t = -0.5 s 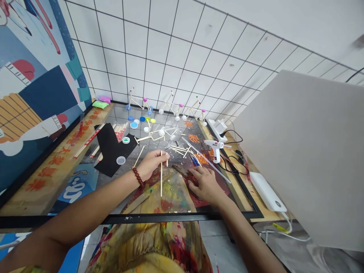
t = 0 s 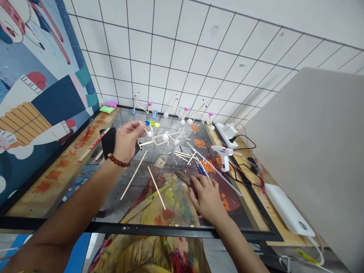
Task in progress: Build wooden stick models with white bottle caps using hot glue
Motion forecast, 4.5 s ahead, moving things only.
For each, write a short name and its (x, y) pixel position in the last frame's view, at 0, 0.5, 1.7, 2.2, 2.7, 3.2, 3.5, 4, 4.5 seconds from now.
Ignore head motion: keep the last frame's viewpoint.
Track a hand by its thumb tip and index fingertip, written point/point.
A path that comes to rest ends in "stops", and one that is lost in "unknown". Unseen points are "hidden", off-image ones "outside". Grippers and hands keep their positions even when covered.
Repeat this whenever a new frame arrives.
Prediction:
red-handled pliers: (188, 181) (188, 181) (188, 181) (188, 181) (188, 181) (188, 181) (188, 181) (192, 183) (196, 184)
long wooden stick: (156, 188) (156, 188) (156, 188) (156, 188) (156, 188) (156, 188) (158, 189) (186, 185) (168, 172)
short wooden stick piece: (142, 125) (130, 109) (135, 109) (135, 108) (128, 106) (167, 145) (179, 158) (177, 161) (175, 165)
left hand: (147, 125)/(144, 126) (133, 107)/(131, 107) (136, 110)/(136, 108) (136, 111)/(136, 109) (130, 106)/(129, 105) (167, 148)/(168, 147) (180, 161)/(182, 160) (186, 187)/(184, 188) (175, 168)/(177, 170)
right hand: (192, 188)/(190, 179) (192, 188)/(190, 177) (192, 187)/(190, 177) (192, 187)/(191, 177) (191, 186)/(191, 176) (168, 203)/(174, 200) (165, 200)/(168, 201) (190, 188)/(192, 185) (202, 194)/(205, 198)

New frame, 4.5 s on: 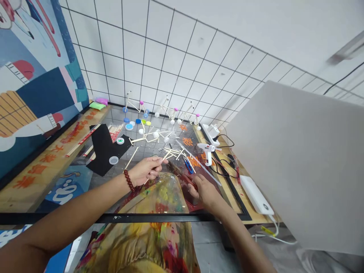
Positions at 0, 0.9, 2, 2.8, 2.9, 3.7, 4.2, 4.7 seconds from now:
red-handled pliers: (183, 177) (174, 172) (178, 176) (175, 168) (174, 165) (172, 161) (181, 176) (174, 175)
long wooden stick: (159, 165) (151, 162) (156, 163) (151, 160) (150, 159) (149, 155) (153, 167) (157, 179)
short wooden stick piece: (165, 158) (157, 157) hidden hidden hidden hidden hidden (158, 158)
left hand: (165, 160)/(167, 163) (159, 156)/(158, 162) (160, 162)/(160, 169) (157, 158)/(154, 168) (156, 157)/(153, 166) (154, 152)/(151, 160) (159, 161)/(160, 162) (160, 158)/(159, 162)
right hand: (188, 185)/(191, 188) (171, 187)/(167, 177) (180, 188)/(177, 177) (182, 175)/(174, 168) (181, 173)/(174, 164) (175, 172)/(170, 165) (188, 185)/(177, 181) (183, 185)/(171, 168)

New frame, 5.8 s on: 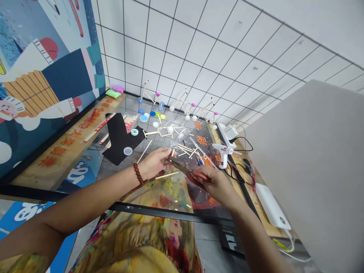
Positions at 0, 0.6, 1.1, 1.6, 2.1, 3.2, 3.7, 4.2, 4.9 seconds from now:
red-handled pliers: (189, 172) (184, 163) (209, 165) (216, 166) (210, 166) (196, 148) (195, 149) (192, 149) (187, 155)
long wooden stick: (167, 175) (167, 175) (167, 175) (167, 175) hidden (180, 158) (182, 164) (181, 166) (167, 142)
short wooden stick piece: (172, 153) (174, 162) (174, 170) (180, 165) hidden (177, 166) (177, 173) (177, 174) (165, 149)
left hand: (176, 152)/(173, 156) (182, 177)/(178, 178) (169, 154)/(171, 156) (172, 163)/(176, 165) (176, 171)/(174, 175) (185, 163)/(179, 165) (189, 168)/(185, 172) (191, 171)/(186, 175) (170, 146)/(173, 145)
right hand: (200, 180)/(199, 183) (182, 182)/(185, 176) (209, 190)/(218, 187) (213, 191)/(221, 189) (212, 193)/(218, 189) (187, 158)/(193, 161) (183, 161)/(192, 161) (182, 164)/(190, 162) (184, 170)/(185, 164)

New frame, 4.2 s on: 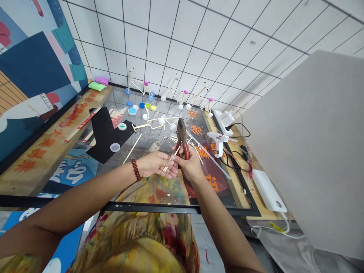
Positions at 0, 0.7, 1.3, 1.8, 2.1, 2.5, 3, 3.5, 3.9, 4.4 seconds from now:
red-handled pliers: (182, 140) (178, 147) (173, 151) (173, 148) (172, 150) (175, 153) (175, 154) (178, 155) (178, 154) (179, 150)
long wooden stick: (172, 159) (156, 135) (156, 134) (153, 133) (153, 132) (153, 136) (154, 138) (158, 139) stops
short wooden stick piece: (166, 168) (153, 143) hidden hidden hidden hidden hidden hidden hidden hidden
left hand: (180, 164)/(176, 168) (159, 138)/(162, 138) (160, 140)/(160, 142) (159, 137)/(160, 138) (159, 138)/(159, 140) (160, 143)/(158, 145) (162, 145)/(158, 147) (161, 147)/(161, 148) (160, 145)/(162, 148) (161, 143)/(164, 148)
right hand: (171, 157)/(181, 154) (175, 162)/(176, 156) (172, 167)/(170, 157) (179, 169)/(174, 151) (180, 171)/(174, 153) (182, 169)/(171, 158) (181, 167)/(171, 158) (181, 165)/(177, 157) (181, 163)/(179, 161) (188, 161)/(182, 157)

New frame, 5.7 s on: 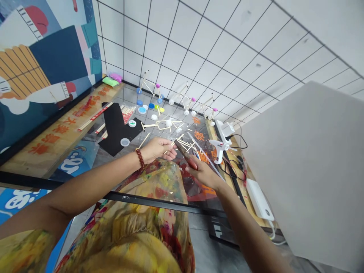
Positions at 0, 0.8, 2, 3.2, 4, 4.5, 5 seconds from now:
red-handled pliers: (187, 156) (189, 154) (182, 141) (186, 150) (179, 159) (177, 165) (190, 170)
long wooden stick: (173, 143) (174, 141) (168, 132) (172, 137) (161, 130) (169, 139) (176, 148)
short wooden stick piece: hidden hidden hidden hidden hidden (161, 136) (168, 142)
left hand: (177, 146)/(175, 150) (179, 145)/(178, 148) (168, 134)/(170, 137) (176, 140)/(170, 145) (167, 125)/(163, 129) (173, 135)/(172, 137) (180, 144)/(179, 145)
right hand: (187, 167)/(183, 160) (194, 164)/(188, 159) (188, 149)/(184, 143) (188, 160)/(184, 152) (176, 168)/(180, 155) (169, 168)/(173, 162) (180, 156)/(177, 155)

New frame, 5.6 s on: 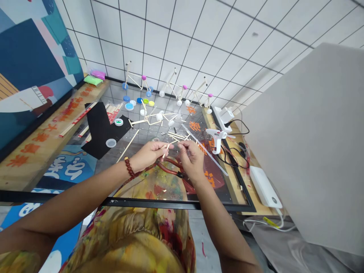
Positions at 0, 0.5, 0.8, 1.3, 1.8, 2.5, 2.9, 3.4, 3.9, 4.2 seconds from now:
long wooden stick: (172, 143) (169, 152) hidden hidden hidden hidden hidden hidden hidden hidden
short wooden stick piece: (166, 152) (169, 158) (163, 146) (161, 145) (164, 150) (158, 144) (162, 151) stops
left hand: (173, 151)/(172, 154) (174, 155)/(171, 159) (170, 145)/(171, 144) (167, 143)/(169, 144) (172, 150)/(172, 155) (165, 141)/(166, 141) (170, 148)/(170, 151) (170, 148)/(166, 153) (170, 149)/(168, 150) (171, 147)/(167, 149)
right hand: (181, 145)/(177, 146) (174, 150)/(172, 152) (186, 154)/(184, 158) (215, 226)/(212, 214) (166, 143)/(166, 144) (156, 155)/(167, 133) (155, 159)/(157, 141) (156, 160)/(158, 140) (155, 162)/(159, 139) (156, 159)/(164, 132)

